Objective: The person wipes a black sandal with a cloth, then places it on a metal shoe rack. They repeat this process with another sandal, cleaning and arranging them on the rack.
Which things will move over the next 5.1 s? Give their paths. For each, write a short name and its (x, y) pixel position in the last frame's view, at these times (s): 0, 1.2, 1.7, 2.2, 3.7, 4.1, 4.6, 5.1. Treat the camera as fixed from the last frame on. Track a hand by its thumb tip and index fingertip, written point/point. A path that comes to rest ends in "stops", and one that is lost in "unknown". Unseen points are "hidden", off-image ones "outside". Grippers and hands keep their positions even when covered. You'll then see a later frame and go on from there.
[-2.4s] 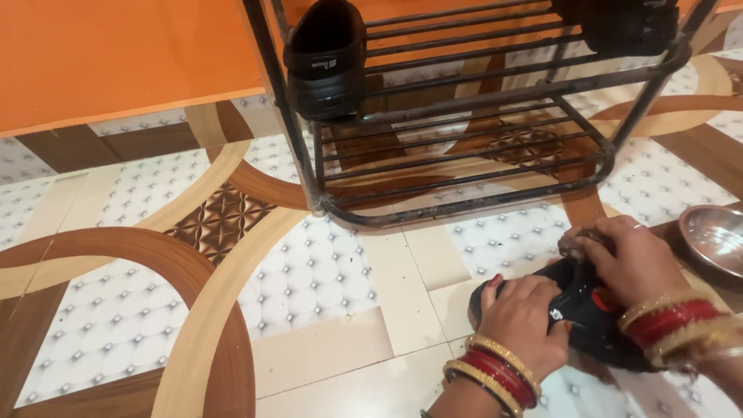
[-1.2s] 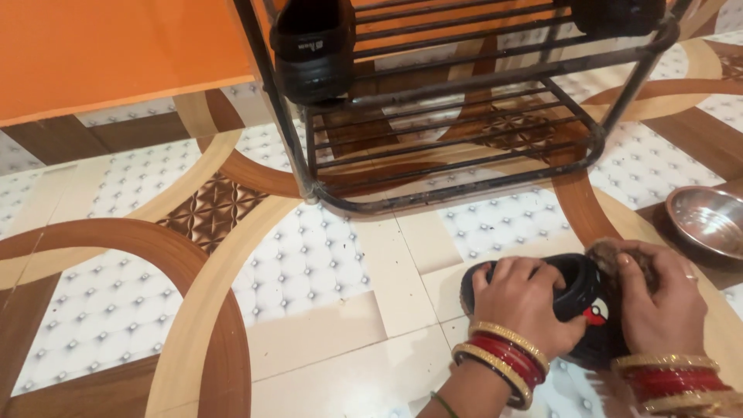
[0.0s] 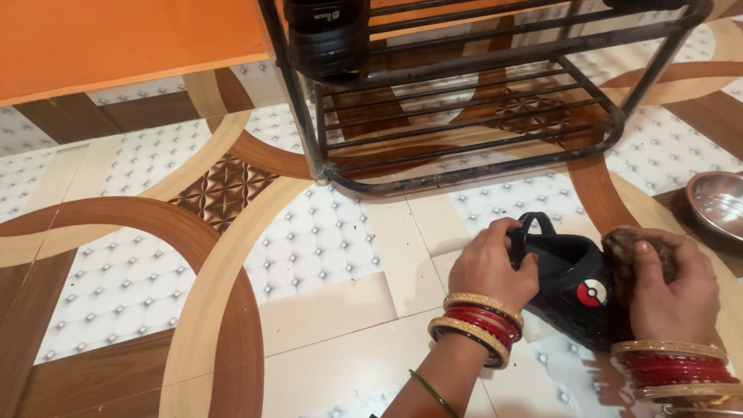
black clog sandal with red and white charm: (567, 282) (554, 279) (563, 281) (555, 276) (569, 280) (577, 276) (566, 253) (570, 258)
brown wiping cloth: (629, 255) (582, 255) (611, 234) (584, 251) (653, 253) (667, 263) (589, 300) (594, 302)
left hand: (533, 261)/(516, 229) (533, 302)/(531, 290) (529, 299)/(531, 283) (528, 293)/(532, 274) (528, 296)/(527, 286) (584, 330)/(587, 230) (570, 325)/(596, 234) (556, 310)/(600, 236)
right hand: (642, 244)/(644, 240) (589, 275)/(588, 257) (617, 231)/(614, 223) (595, 276)/(597, 259) (656, 260)/(665, 245) (674, 255)/(679, 253) (585, 320)/(596, 283) (602, 345)/(594, 320)

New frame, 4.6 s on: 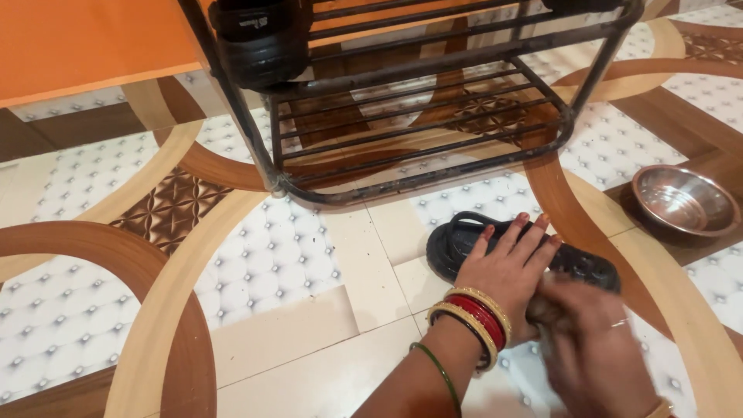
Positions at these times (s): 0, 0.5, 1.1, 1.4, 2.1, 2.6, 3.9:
black clog sandal with red and white charm: (525, 258) (529, 262) (528, 269) (530, 267) (521, 270) (548, 261) (539, 256)
brown wiping cloth: (548, 304) (555, 305) (622, 279) (612, 277) (578, 247) (608, 276) (586, 291)
left hand: (532, 331)/(553, 237) (518, 315)/(557, 239) (511, 304)/(558, 235) (511, 304)/(555, 235) (536, 326)/(554, 239) (524, 306)/(572, 249) (574, 348)/(534, 245)
right hand: (546, 325)/(553, 288) (563, 347)/(555, 324) (614, 309)/(627, 284) (609, 311)/(615, 291) (578, 254)/(584, 233) (605, 283)/(618, 281) (583, 291)/(587, 273)

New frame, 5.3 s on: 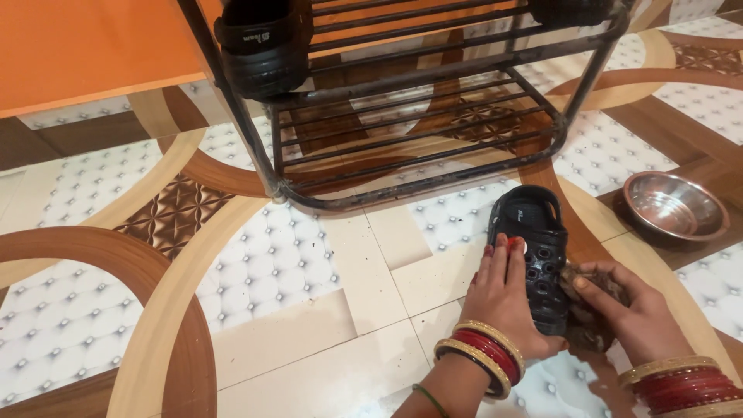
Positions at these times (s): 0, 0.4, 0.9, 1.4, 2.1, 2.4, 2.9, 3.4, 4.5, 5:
black clog sandal with red and white charm: (534, 258) (528, 247) (519, 236) (520, 236) (523, 234) (529, 232) (522, 242) (530, 245) (539, 255) (540, 256)
brown wiping cloth: (590, 304) (592, 286) (567, 274) (544, 251) (544, 269) (511, 284) (551, 244) (556, 236) (569, 231) (572, 223)
left hand: (567, 346)/(507, 241) (551, 320)/(485, 230) (537, 311)/(485, 228) (533, 293)/(488, 238) (530, 303)/(490, 243) (522, 310)/(499, 238) (517, 298)/(498, 248) (524, 296)/(502, 224) (522, 301)/(519, 229) (523, 301)/(522, 229)
right hand: (584, 285)/(580, 276) (601, 251)/(588, 246) (561, 245)/(555, 237) (549, 268)/(536, 242) (550, 285)/(536, 262) (519, 321)/(502, 293) (547, 261)/(548, 241) (567, 253)/(556, 229) (572, 233)/(572, 207) (567, 228)/(566, 210)

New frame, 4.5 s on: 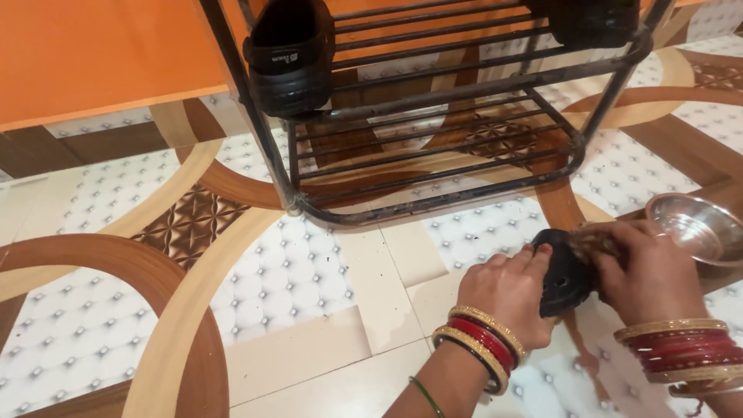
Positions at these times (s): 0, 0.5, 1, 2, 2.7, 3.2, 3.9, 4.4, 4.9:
black clog sandal with red and white charm: (562, 273) (563, 274) (575, 251) (574, 272) (568, 288) (561, 287) (556, 281) stops
brown wiping cloth: (592, 248) (594, 240) (569, 274) (628, 249) (634, 289) (632, 278) (608, 282) (610, 289) (596, 291)
left hand: (543, 320)/(540, 245) (545, 321)/(543, 246) (538, 322)/(538, 246) (554, 325)/(543, 246) (556, 325)/(557, 254) (551, 322)/(557, 246) (554, 313)/(553, 246) (554, 318)/(550, 251) (553, 318)/(552, 253)
right hand: (595, 251)/(594, 224) (589, 245)/(588, 226) (573, 291)/(570, 265) (618, 253)/(627, 232) (609, 268)/(607, 260) (627, 274)/(637, 257) (613, 296)/(611, 267) (610, 298)/(601, 271) (600, 308)/(592, 283)

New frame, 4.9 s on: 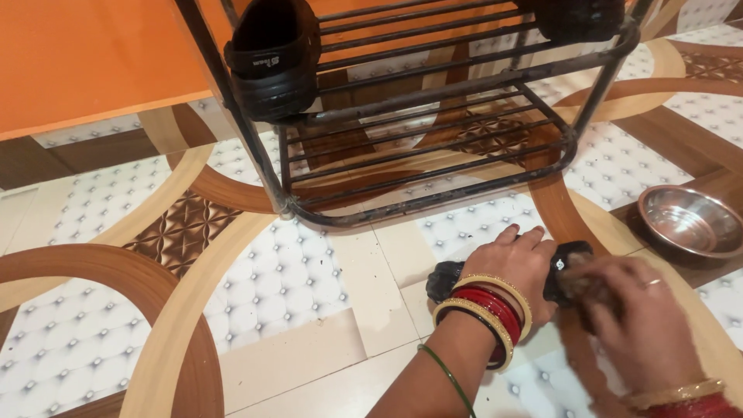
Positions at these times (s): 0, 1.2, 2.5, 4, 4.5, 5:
black clog sandal with red and white charm: (548, 274) (591, 245) (538, 233) (522, 257) (515, 256) (524, 263)
brown wiping cloth: (587, 283) (632, 299) (615, 245) (582, 291) (560, 289) (586, 269)
left hand: (545, 311)/(543, 246) (561, 279)/(577, 214) (560, 286)/(519, 238) (524, 316)/(495, 253) (511, 322)/(481, 255) (522, 344)/(481, 244)
right hand: (592, 300)/(584, 275) (654, 244)/(633, 247) (607, 249)/(599, 232) (590, 259)/(578, 254) (584, 251)/(563, 256) (605, 236)/(602, 236)

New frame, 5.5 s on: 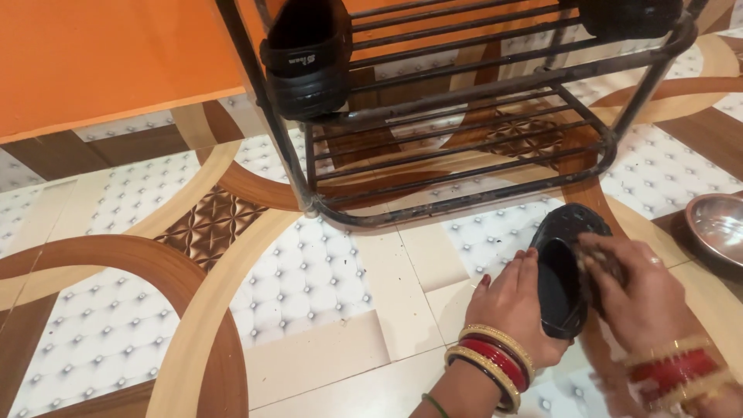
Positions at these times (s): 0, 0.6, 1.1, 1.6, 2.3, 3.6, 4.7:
black clog sandal with red and white charm: (564, 269) (565, 272) (565, 276) (568, 274) (567, 253) (568, 256) (573, 275)
brown wiping cloth: (599, 265) (596, 254) (574, 235) (596, 227) (533, 289) (545, 292) (671, 286)
left hand: (567, 334)/(522, 249) (566, 344)/(527, 251) (564, 347)/(526, 252) (566, 346)/(526, 250) (558, 357)/(501, 280) (556, 351)/(515, 293) (582, 304)/(535, 244)
right hand: (593, 263)/(590, 241) (597, 262)/(586, 235) (567, 239)/(564, 226) (591, 246)/(585, 212) (542, 296)/(542, 271) (558, 296)/(546, 282) (677, 275)/(676, 253)

